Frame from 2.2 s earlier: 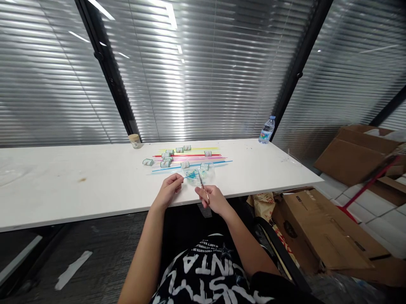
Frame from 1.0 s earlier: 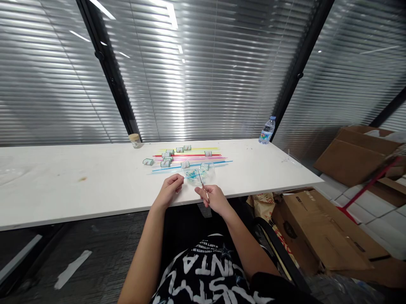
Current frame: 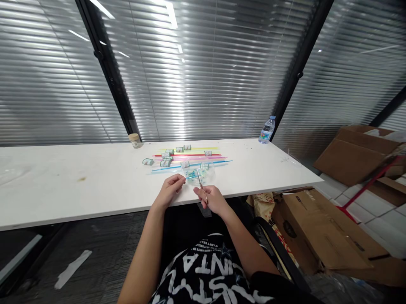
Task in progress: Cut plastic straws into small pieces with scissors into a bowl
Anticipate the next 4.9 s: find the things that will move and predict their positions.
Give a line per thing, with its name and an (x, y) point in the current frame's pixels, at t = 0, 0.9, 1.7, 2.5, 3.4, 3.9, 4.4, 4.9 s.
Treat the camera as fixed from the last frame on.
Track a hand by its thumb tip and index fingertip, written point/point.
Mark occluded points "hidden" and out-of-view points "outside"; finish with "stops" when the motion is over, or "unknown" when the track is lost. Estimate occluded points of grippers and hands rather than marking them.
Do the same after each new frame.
left hand: (185, 179)/(183, 184) (185, 179)/(184, 184) (188, 179)/(186, 184) (192, 175)/(193, 173) stops

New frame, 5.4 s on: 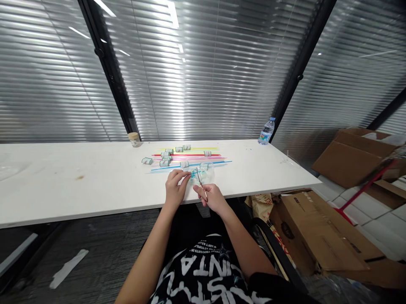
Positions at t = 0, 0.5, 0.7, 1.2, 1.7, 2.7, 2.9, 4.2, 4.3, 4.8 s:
metal scissors: (201, 185) (201, 186) (200, 186) (199, 186) (200, 186) (214, 176) (224, 173) (216, 145) (216, 147) (219, 146)
left hand: (189, 175)/(191, 175) (189, 175)/(191, 174) (190, 175)/(191, 175) (190, 176)/(192, 176) (190, 176)/(192, 173) (192, 165)/(193, 166) (195, 163)/(194, 165) (177, 157)/(179, 159) stops
right hand: (193, 186)/(201, 199) (193, 186)/(200, 200) (193, 186)/(200, 200) (190, 188)/(199, 201) (191, 188)/(200, 200) (208, 176)/(210, 189) (219, 172)/(219, 184) (218, 150)/(217, 150) (220, 151)/(217, 150) (223, 150)/(220, 149)

